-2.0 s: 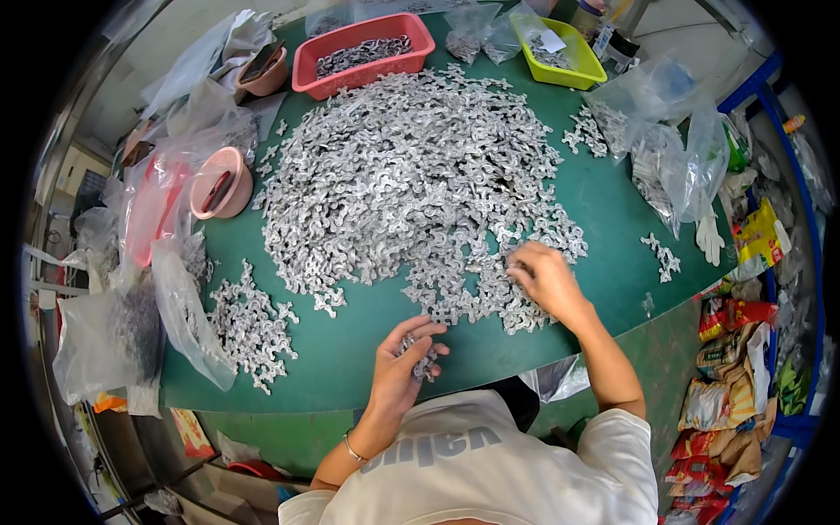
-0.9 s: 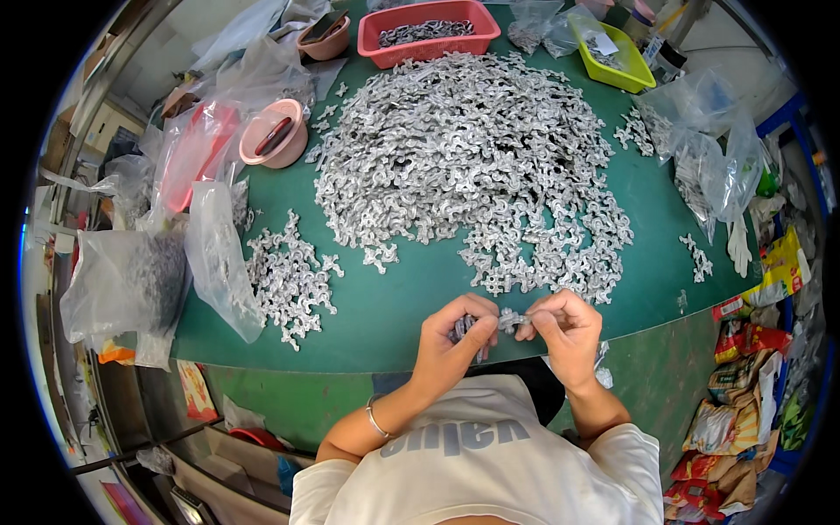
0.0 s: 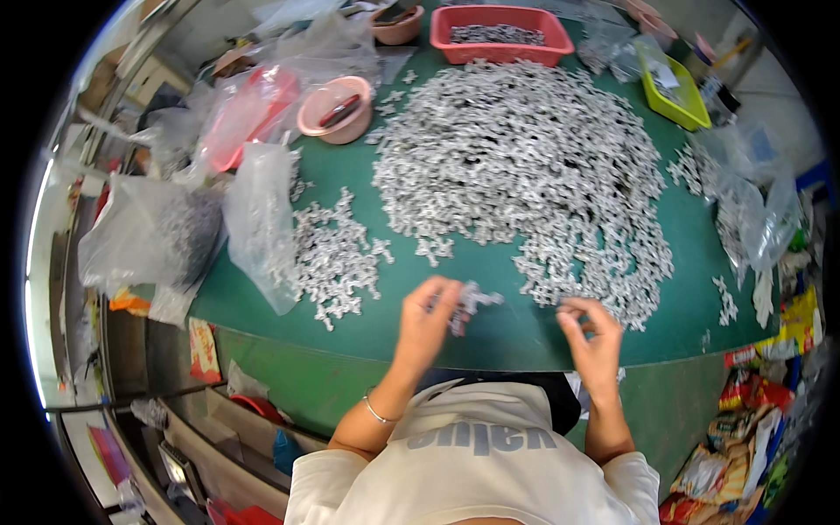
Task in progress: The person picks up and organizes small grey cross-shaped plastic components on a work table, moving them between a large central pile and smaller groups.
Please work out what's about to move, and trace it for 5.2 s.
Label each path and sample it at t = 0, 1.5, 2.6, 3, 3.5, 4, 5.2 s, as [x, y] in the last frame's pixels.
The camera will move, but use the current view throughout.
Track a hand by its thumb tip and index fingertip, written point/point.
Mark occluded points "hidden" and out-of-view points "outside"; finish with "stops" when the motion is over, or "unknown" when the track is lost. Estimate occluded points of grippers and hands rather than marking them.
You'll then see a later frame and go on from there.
handful of grey cross-shaped components: [458, 316] [606, 369] hidden hidden hidden hidden hidden
small pile of grey components: [333, 259] [333, 259] [329, 260] [326, 252] [320, 239] [324, 239] [319, 246]
left hand: [454, 285]/[464, 295] [515, 348]/[534, 337] [390, 316]/[356, 286] [384, 263]/[378, 241] [350, 269]/[335, 242] [345, 285]/[315, 258] [503, 293]/[468, 252]
right hand: [562, 316]/[567, 303] [634, 358]/[618, 333] [675, 365]/[689, 368] [477, 325]/[472, 296] [341, 250]/[354, 219] [359, 254]/[353, 220] [497, 263]/[469, 237]

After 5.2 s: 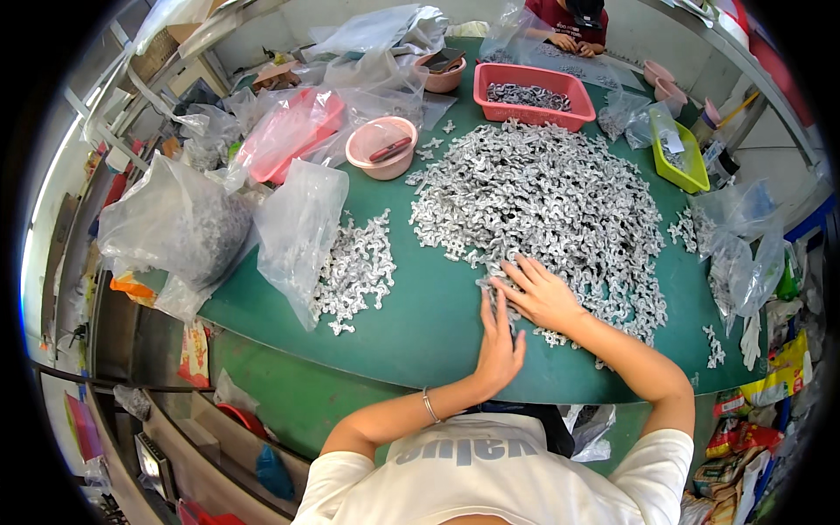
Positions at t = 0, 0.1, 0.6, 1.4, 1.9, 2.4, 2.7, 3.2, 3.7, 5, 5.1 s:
grey cross-shaped component: hidden hidden hidden hidden hidden hidden hidden hidden [602, 329] [559, 391] [558, 391]
left hand: [520, 330]/[494, 290] [526, 339]/[506, 297] [510, 304]/[492, 273] [576, 326]/[549, 287] [550, 335]/[549, 296] [520, 337]/[541, 316] [507, 334]/[532, 315] [531, 348]/[549, 337] [507, 335]/[527, 322] [539, 399]/[548, 382] [539, 397]/[547, 383]
right hand: [516, 303]/[495, 278] [534, 307]/[509, 283] [515, 342]/[518, 304] [592, 338]/[591, 304] [617, 320]/[620, 292] [533, 332]/[550, 307] [628, 340]/[663, 318] [652, 320]/[673, 290] [601, 338]/[608, 331] [578, 386]/[565, 388] [574, 386]/[564, 388]

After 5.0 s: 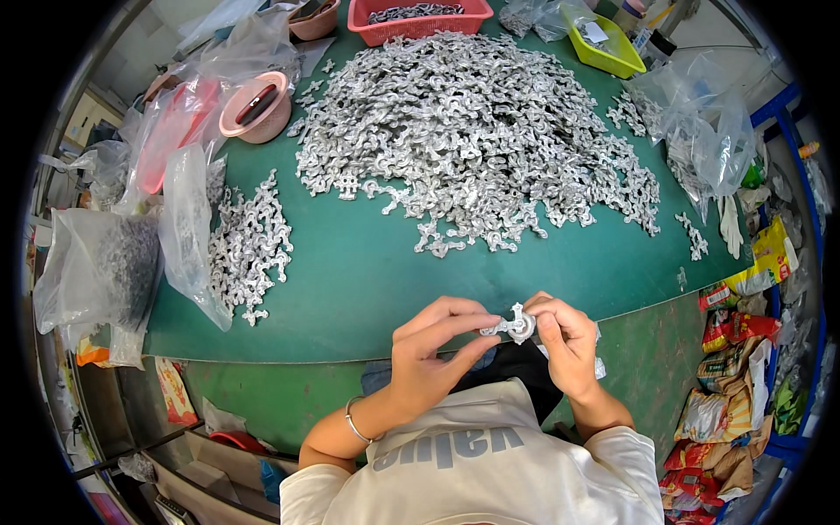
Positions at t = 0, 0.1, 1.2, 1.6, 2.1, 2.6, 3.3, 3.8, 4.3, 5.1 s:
grey cross-shaped component: [513, 325] [512, 325] [296, 242] stops
grey cross-shaped component: hidden hidden [486, 304] [490, 317] [485, 325] [318, 268] [279, 273] stops
grey cross-shaped component: hidden hidden hidden hidden hidden hidden [265, 275] [340, 282] [467, 315] [489, 335]
left hand: [489, 342]/[493, 318] [489, 339]/[492, 319] [476, 315]/[482, 285] [469, 318]/[479, 305] [465, 310]/[472, 322] [306, 263]/[314, 268] [298, 276]/[276, 264] [343, 288]/[329, 278] [434, 326]/[444, 307] [451, 334]/[468, 313]
right hand: [537, 313]/[522, 320] [533, 315]/[520, 321] [508, 308]/[499, 303] [509, 322]/[509, 313] [516, 321]/[515, 339] [532, 261]/[533, 258] [504, 234]/[504, 224] [445, 306]/[439, 289] [492, 320]/[487, 300] [509, 350]/[515, 330]

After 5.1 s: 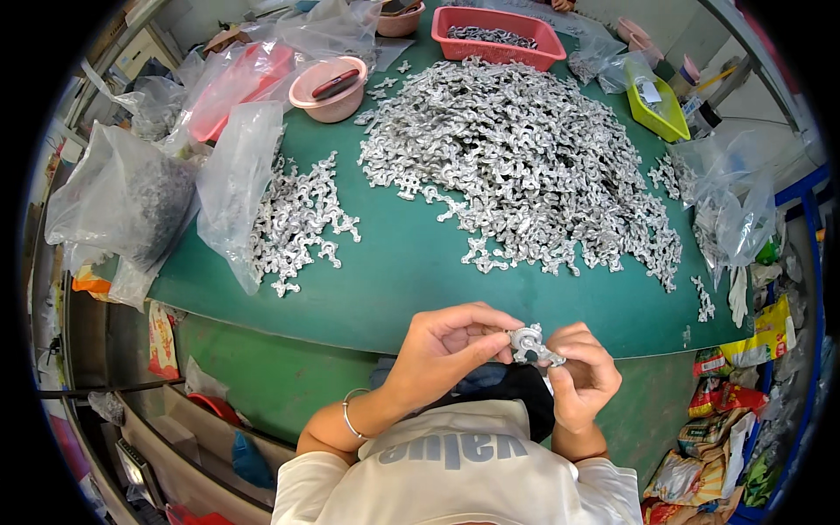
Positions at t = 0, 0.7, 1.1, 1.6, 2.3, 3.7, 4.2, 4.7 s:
grey cross-shaped component: [533, 346] [545, 350] [538, 344] [465, 332] [462, 332] [464, 319] stops
grey cross-shaped component: hidden hidden hidden hidden [555, 262] [515, 322] [546, 308] [660, 296]
left hand: [502, 339]/[519, 323] [516, 342]/[531, 328] [511, 338]/[511, 338] [474, 300]/[486, 317] [473, 300]/[489, 306] [498, 323]/[502, 302] [493, 318]/[500, 310] [484, 313]/[490, 307]
right hand: [545, 363]/[555, 346] [556, 368]/[568, 353] [565, 350]/[561, 351] [535, 299]/[537, 295] [555, 275]/[563, 249] [527, 339]/[534, 325] [554, 317]/[562, 315] [662, 310]/[656, 312]

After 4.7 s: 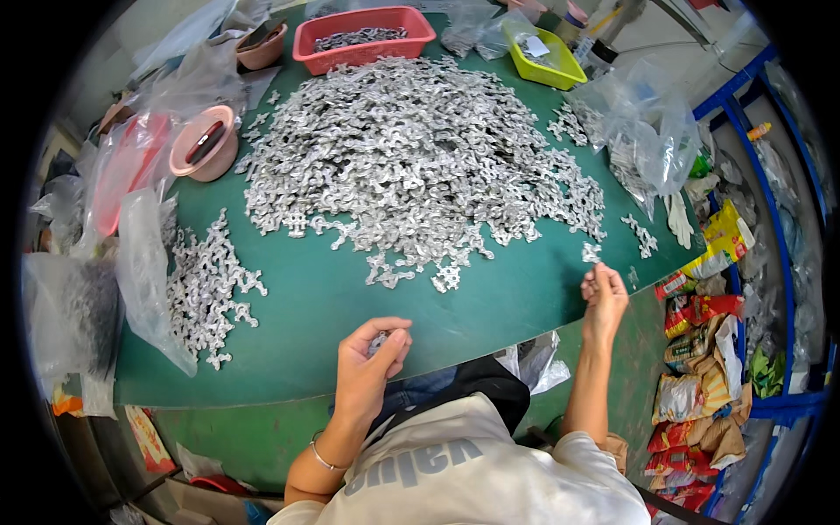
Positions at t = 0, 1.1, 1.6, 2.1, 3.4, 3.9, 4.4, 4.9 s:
grey cross-shaped component: [378, 343] [362, 339] [384, 341] [376, 352] [404, 356] [415, 357] [427, 364] [446, 363]
grey cross-shaped component: hidden [443, 276] [427, 303] [433, 325] [485, 303] [468, 323] [477, 339] [491, 348]
left hand: [402, 333]/[407, 324] [377, 328]/[379, 309] [417, 336]/[406, 308] [399, 333]/[409, 345] [413, 367]/[410, 298] [432, 371]/[415, 313] [440, 379]/[428, 315] [458, 381]/[457, 312]
right hand: [599, 266]/[593, 270] [456, 274]/[458, 273] [441, 310]/[438, 304] [448, 322]/[442, 311] [509, 289]/[494, 280] [491, 305]/[477, 298] [493, 315]/[477, 314] [509, 314]/[494, 319]

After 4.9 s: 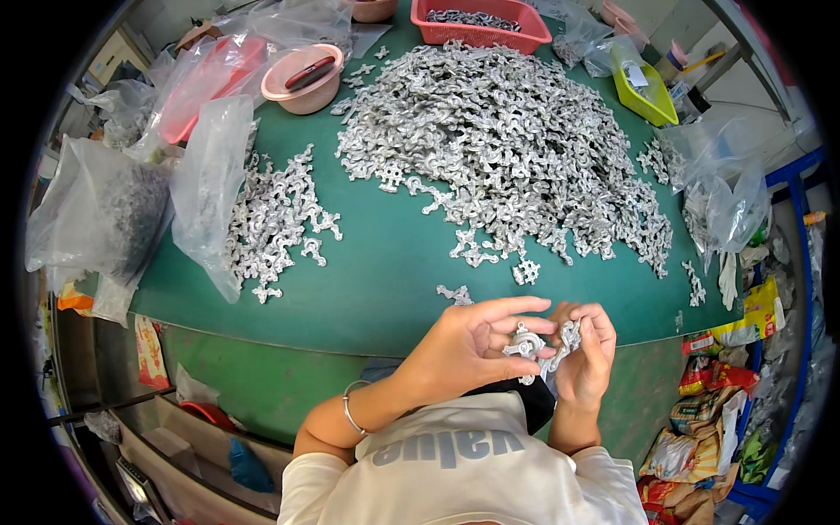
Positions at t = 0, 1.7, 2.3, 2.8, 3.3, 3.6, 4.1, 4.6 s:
grey cross-shaped component: [563, 345] [514, 325] [504, 333] [507, 342] [476, 338] [458, 336] [430, 332] [434, 355]
grey cross-shaped component: [455, 295] [455, 295] [455, 295] [455, 295] [455, 295] [457, 291] [487, 326] [500, 342]
left hand: [533, 369]/[546, 302] [488, 350]/[495, 332] [473, 335]/[482, 325] [486, 333]/[494, 307] [465, 330]/[483, 323] [426, 306]/[436, 296] [467, 333]/[470, 316] [481, 362]/[476, 340]
right hand: [588, 316]/[571, 318] [533, 315]/[525, 310] [531, 321]/[522, 322] [527, 326]/[519, 327] [507, 296]/[516, 266] [465, 306]/[471, 286] [504, 320]/[494, 337] [520, 323]/[506, 347]

